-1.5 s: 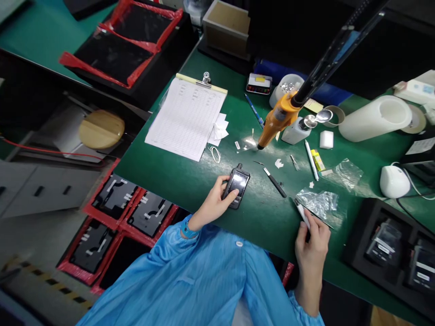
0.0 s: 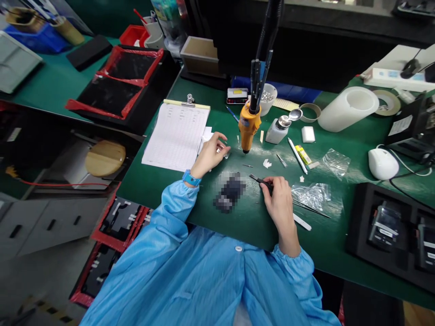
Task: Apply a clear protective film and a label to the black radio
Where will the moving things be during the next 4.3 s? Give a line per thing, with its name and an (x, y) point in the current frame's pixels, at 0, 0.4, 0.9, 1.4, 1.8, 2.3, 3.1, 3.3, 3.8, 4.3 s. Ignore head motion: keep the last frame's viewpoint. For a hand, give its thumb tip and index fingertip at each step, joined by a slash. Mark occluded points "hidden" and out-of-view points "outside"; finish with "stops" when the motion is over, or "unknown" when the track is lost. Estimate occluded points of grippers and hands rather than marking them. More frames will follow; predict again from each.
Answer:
black-handled blade tool: (263, 182) (272, 191) (257, 199) (254, 215) (252, 217) (250, 215) (251, 212) stops
small white label: (225, 155) (224, 178) (230, 203) (230, 215) (230, 218) (228, 213) (225, 211) (227, 209) stops
clear plastic film: (224, 149) (226, 164) (235, 185) (239, 210) (238, 213) (235, 207) stops
left hand: (229, 149)/(226, 142) (235, 177)/(228, 168) (245, 205)/(240, 200) (240, 215)/(241, 212) (241, 220)/(240, 217) (242, 219)/(241, 210) (241, 212)/(240, 204) (242, 212)/(241, 204) (244, 212)/(243, 201) (244, 211)/(245, 203)
right hand: (263, 181)/(263, 183) (264, 187)/(259, 184) (256, 200)/(246, 202) (252, 215)/(253, 212) (251, 216)/(256, 215) (249, 214)/(255, 215) (246, 208)/(255, 215) (248, 208)/(256, 216) (250, 209)/(258, 214) (251, 209)/(259, 215)

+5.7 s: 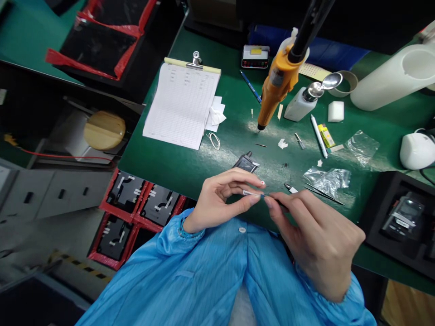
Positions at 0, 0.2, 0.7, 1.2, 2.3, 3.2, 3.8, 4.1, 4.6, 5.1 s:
black-handled blade tool: (275, 201) (274, 201) (274, 203) (273, 211) (279, 204) (272, 218) (277, 231) (333, 240) (349, 219) (363, 191)
small white label: (251, 194) (250, 194) (261, 201) (253, 206) (251, 197) (252, 210) (259, 219) (309, 224) (343, 193) (365, 173)
clear plastic film: (254, 189) (254, 190) (259, 191) (256, 196) (254, 194) (258, 203) (262, 208) hidden hidden hidden
left hand: (262, 200)/(265, 187) (261, 200)/(267, 191) (255, 202)/(267, 196) (255, 206)/(259, 195) (247, 197)/(259, 190) (251, 209)/(261, 200) (256, 211)/(255, 203) (261, 187)/(261, 181) (305, 223)/(303, 225) (274, 212)/(279, 209)
right hand: (270, 195)/(276, 205) (268, 195)/(276, 204) (267, 199)/(281, 212) (274, 201)/(282, 215) (272, 199)/(283, 204) (262, 214)/(280, 221) (269, 233)/(281, 233) (318, 233)/(324, 243) (332, 206)/(347, 226) (338, 180)/(348, 189)

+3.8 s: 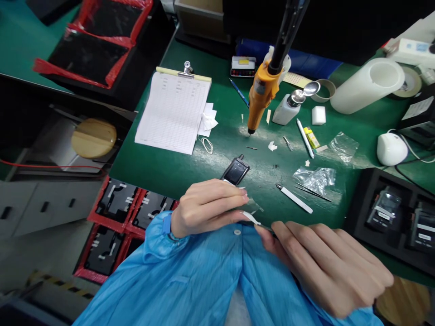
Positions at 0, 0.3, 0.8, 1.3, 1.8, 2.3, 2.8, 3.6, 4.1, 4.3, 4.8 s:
black radio: (235, 172) (235, 172) (235, 172) (235, 172) (235, 175) (244, 179) (248, 183) (249, 186) (249, 188) (249, 188) (244, 186)
black-handled blade tool: (268, 228) (317, 232) (331, 212) (345, 187) (303, 190) (279, 200) (270, 205) (268, 207) stops
small white label: (250, 217) (297, 220) (328, 189) (347, 171) (292, 176) (255, 187) (243, 195) (241, 197) (242, 199) (242, 198) (238, 197)
left hand: (248, 210)/(246, 202) (252, 188)/(252, 182) (295, 220)/(294, 222) (266, 212)/(271, 208) (232, 184)/(227, 170) (254, 203)/(242, 163) (245, 203)/(240, 160) (244, 204)/(242, 160) (245, 202)/(241, 160) (244, 198)/(242, 159) (237, 190)/(231, 156)
right hand: (260, 230)/(271, 230) (306, 228)/(312, 237) (318, 202)/(333, 220) (324, 178)/(333, 186) (300, 183)/(291, 189) (266, 192)/(260, 198) (256, 197)/(256, 208) (254, 200)/(257, 210) (254, 201)/(257, 210) (255, 202)/(257, 210) (262, 204)/(260, 210)

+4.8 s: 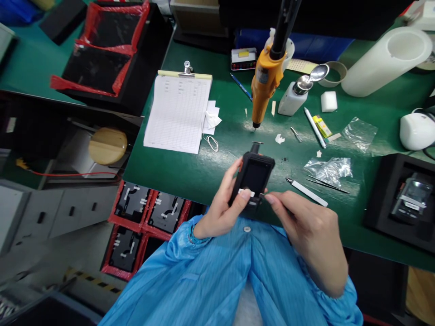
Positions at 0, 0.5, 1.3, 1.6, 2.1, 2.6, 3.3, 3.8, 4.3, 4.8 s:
black radio: (253, 181) (226, 162) (238, 168) (247, 176) (273, 194) (278, 196) (284, 207) stops
black-handled blade tool: (279, 203) (294, 199) (274, 179) (284, 190) stops
small white label: (247, 193) (223, 175) (233, 179) (244, 187) (270, 200) (274, 204) (277, 211) stops
black radio with film and label: outside outside outside outside outside outside outside outside (430, 212) outside
left hand: (246, 186)/(237, 152) (234, 168)/(223, 145) (242, 170)/(241, 152) (244, 174)/(249, 161) (264, 197)/(258, 169) (275, 198)/(267, 172) (290, 211)/(273, 178) stops
right hand: (272, 198)/(271, 205) (281, 192)/(278, 196) (264, 187)/(264, 179) (261, 192)/(258, 178) (252, 205)/(274, 179) (262, 213)/(282, 185) (410, 217)/outside (408, 207)/outside outside (407, 204)/(434, 206)

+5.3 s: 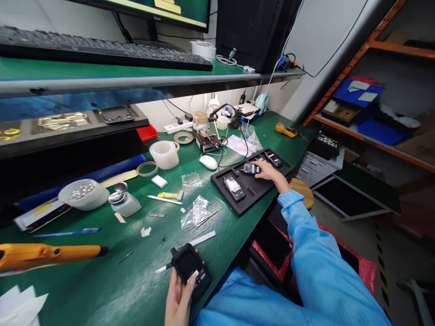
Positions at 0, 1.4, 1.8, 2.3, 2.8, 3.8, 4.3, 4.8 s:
black radio with film and label: (251, 168) (253, 170) (253, 170) (253, 170) (253, 170) (260, 168) stops
right hand: (255, 175)/(248, 165) (258, 166)/(263, 163) (259, 163)/(259, 159) (264, 168)/(265, 162) (265, 168)/(264, 160) (260, 176)/(260, 169) (258, 170)/(259, 166) (224, 195)/(228, 181)

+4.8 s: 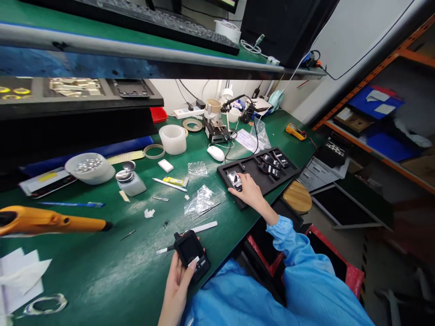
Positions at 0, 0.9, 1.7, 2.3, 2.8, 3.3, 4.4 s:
black radio: (192, 254) (194, 250) (210, 228) (242, 177) (233, 180) stops
small white label: (194, 261) (197, 259) (216, 234) hidden hidden hidden hidden
black radio with film and label: (236, 181) (257, 168) (256, 175) (256, 175) hidden hidden hidden
white paper slip: (22, 276) (22, 276) (22, 276) (22, 276) (6, 264) (52, 260) outside
left hand: (191, 255)/(182, 237) (193, 257)/(185, 237) (206, 250)/(198, 221) (187, 266)/(190, 242) (51, 269)/(45, 252) (51, 262)/(64, 249) unknown
right hand: (227, 189)/(233, 176) (250, 174)/(253, 164) (205, 245)/(204, 211) (236, 185)/(239, 170) (211, 197)/(207, 185) (60, 252)/(58, 253) outside/(32, 265)

